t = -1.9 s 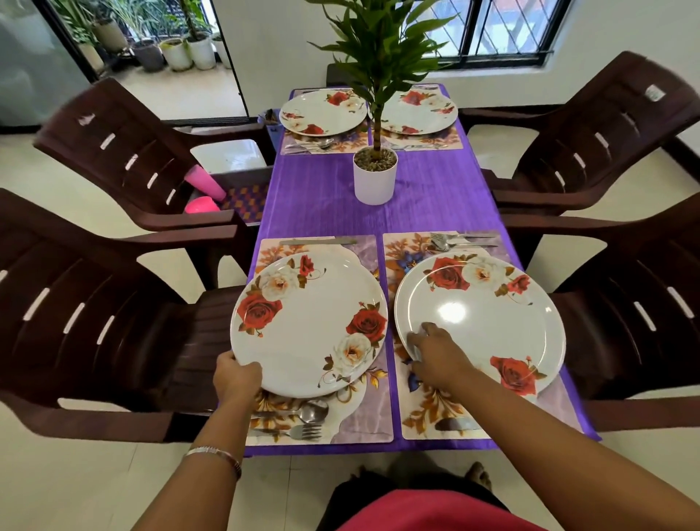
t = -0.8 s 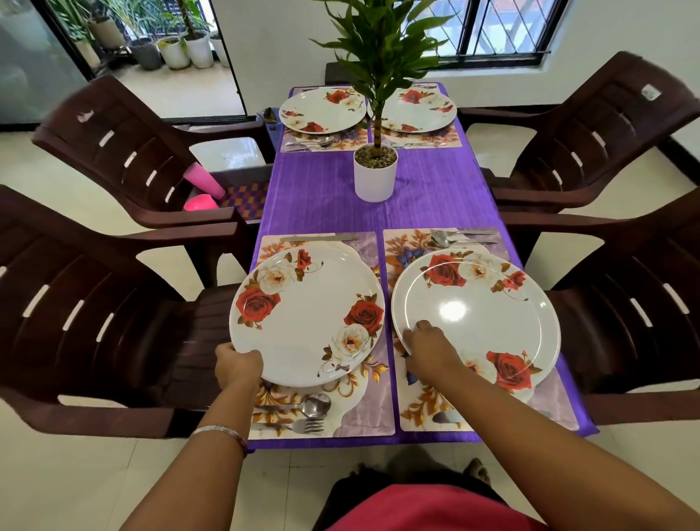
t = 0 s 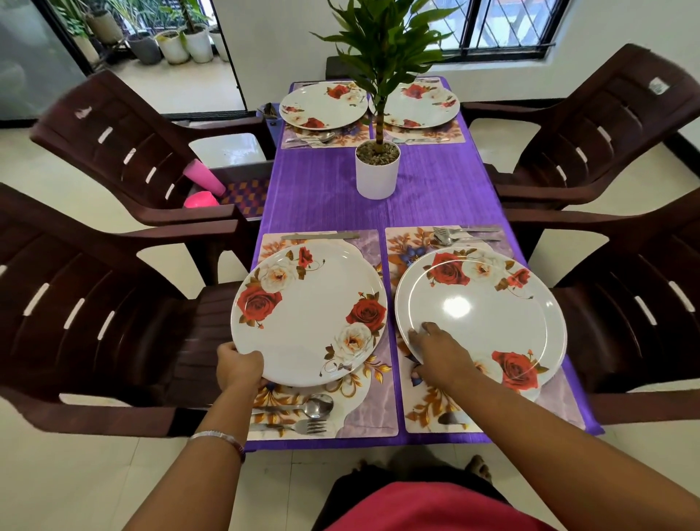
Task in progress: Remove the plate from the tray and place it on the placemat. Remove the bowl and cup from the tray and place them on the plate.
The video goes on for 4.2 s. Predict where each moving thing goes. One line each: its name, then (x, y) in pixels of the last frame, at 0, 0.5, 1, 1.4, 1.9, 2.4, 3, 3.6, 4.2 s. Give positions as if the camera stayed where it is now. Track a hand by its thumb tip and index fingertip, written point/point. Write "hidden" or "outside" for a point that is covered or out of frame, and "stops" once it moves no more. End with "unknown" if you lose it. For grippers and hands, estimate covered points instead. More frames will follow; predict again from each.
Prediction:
white plate with rose pattern: (310, 313) (309, 312) (309, 311) (296, 304) stops
white plate with rose pattern: (481, 319) (482, 319) (481, 319) (460, 299) stops
left hand: (258, 358)/(238, 346) (259, 356)/(237, 345) (257, 348)/(230, 348) (193, 385)/(181, 382) outside outside outside outside (27, 72)/(20, 70)
right hand: (415, 371)/(410, 331) (420, 373)/(413, 333) (403, 359)/(409, 327) (290, 397)/(305, 338) outside outside outside outside (38, 84)/(49, 77)

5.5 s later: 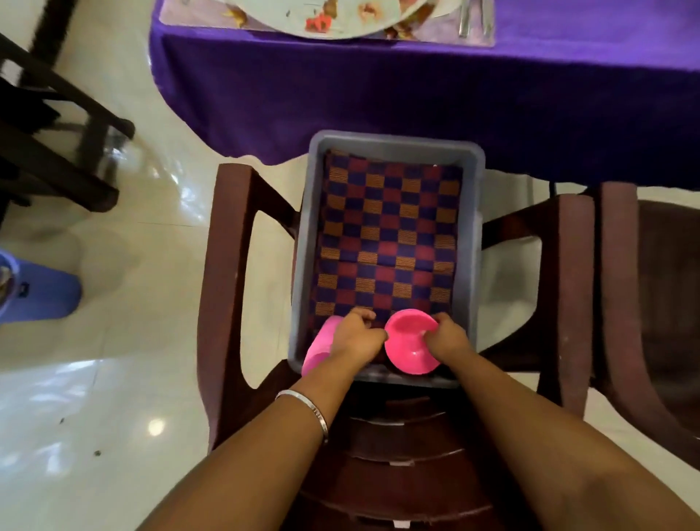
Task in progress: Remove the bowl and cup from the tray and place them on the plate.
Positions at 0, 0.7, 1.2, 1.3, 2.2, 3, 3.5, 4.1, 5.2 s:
bright pink plastic bowl: (412, 340) (467, 332) hidden hidden hidden outside outside outside outside
left hand: (385, 337)/(374, 320) (436, 300)/(390, 311) unknown
right hand: (429, 331)/(432, 321) (507, 333)/(488, 299) unknown

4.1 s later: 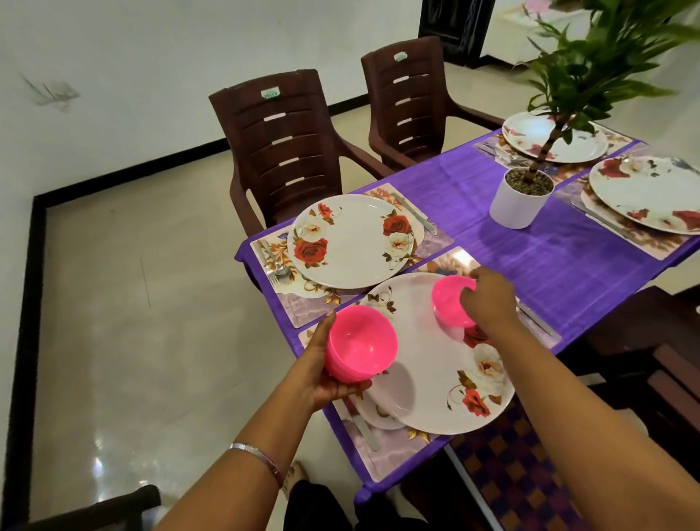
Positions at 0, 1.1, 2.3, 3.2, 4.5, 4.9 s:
bright pink plastic bowl: (362, 342) (317, 225) (324, 257) stops
bright pink plastic bowl: hidden (289, 277) (277, 351) hidden outside outside
left hand: (340, 313)/(354, 342) (264, 253)/(288, 275) (248, 341)/(281, 341) unknown
right hand: (472, 291)/(473, 277) (341, 221)/(341, 213) (286, 328)/(289, 313) unknown

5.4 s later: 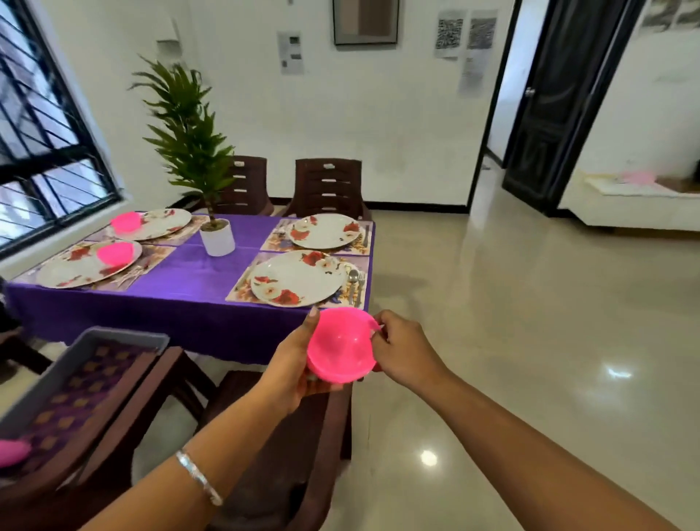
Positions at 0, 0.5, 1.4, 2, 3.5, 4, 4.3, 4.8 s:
bright pink plastic bowl: (343, 344) (375, 294) (345, 239) (309, 240) (289, 244) (289, 244) hidden hidden
bright pink plastic bowl: hidden hidden (327, 261) (316, 276) (333, 256) (333, 256) hidden hidden
left hand: (318, 312)/(332, 328) (361, 262)/(363, 276) (322, 255)/(318, 266) (311, 277)/(305, 276) (360, 246)/(346, 245) (377, 296)/(360, 296) (379, 390)/(350, 398) outside
right hand: (376, 331)/(367, 328) (403, 270)/(394, 267) (367, 222)/(359, 221) (325, 226)/(319, 224) (346, 217)/(339, 210) (363, 259)/(357, 242) (341, 352)/(324, 329) outside

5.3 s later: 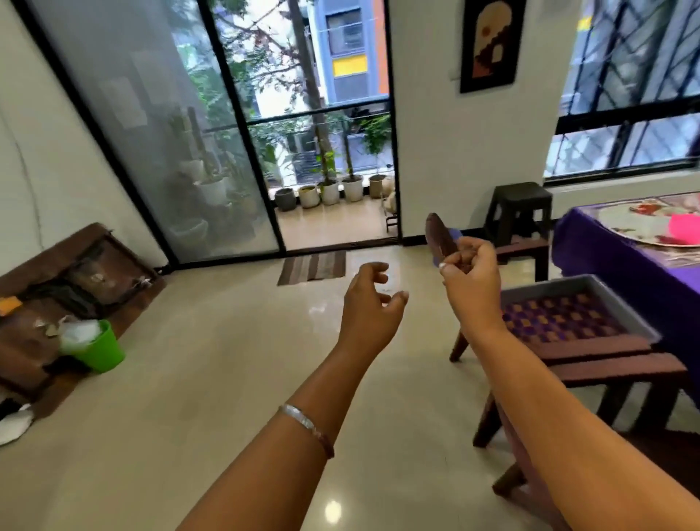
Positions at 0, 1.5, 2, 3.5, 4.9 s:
stack of translucent pink cups: hidden (483, 299) (481, 326) (540, 173) (657, 189)
left hand: (406, 289)/(388, 265) (482, 268)/(477, 270) (500, 286)/(486, 298) (509, 153)/(528, 132) (633, 164)/(666, 146)
right hand: (448, 266)/(458, 240) (492, 271)/(511, 278) (490, 300)/(500, 303) (528, 145)/(530, 143) outside

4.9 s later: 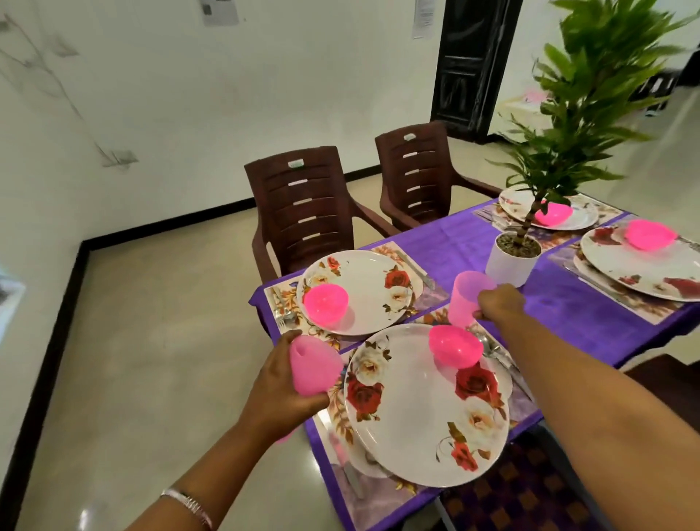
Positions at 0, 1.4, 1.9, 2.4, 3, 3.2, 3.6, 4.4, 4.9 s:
stack of translucent pink cups: (314, 366) (339, 358) (337, 361) (304, 367) (251, 366) (246, 368) (248, 372) outside hidden
translucent pink cup: hidden hidden hidden (317, 347) (305, 323) (300, 329) (299, 330) stops
left hand: (334, 397)/(303, 331) (359, 387)/(329, 328) (360, 390)/(327, 331) (327, 389)/(300, 331) (268, 387)/(243, 342) (263, 389)/(238, 344) (268, 394)/(238, 347) outside unknown
right hand: (486, 301)/(486, 306) (455, 342)/(459, 333) (394, 325)/(394, 315) (310, 329)/(302, 327) (313, 305)/(311, 293) (307, 313)/(308, 302) (313, 307)/(316, 298) outside unknown

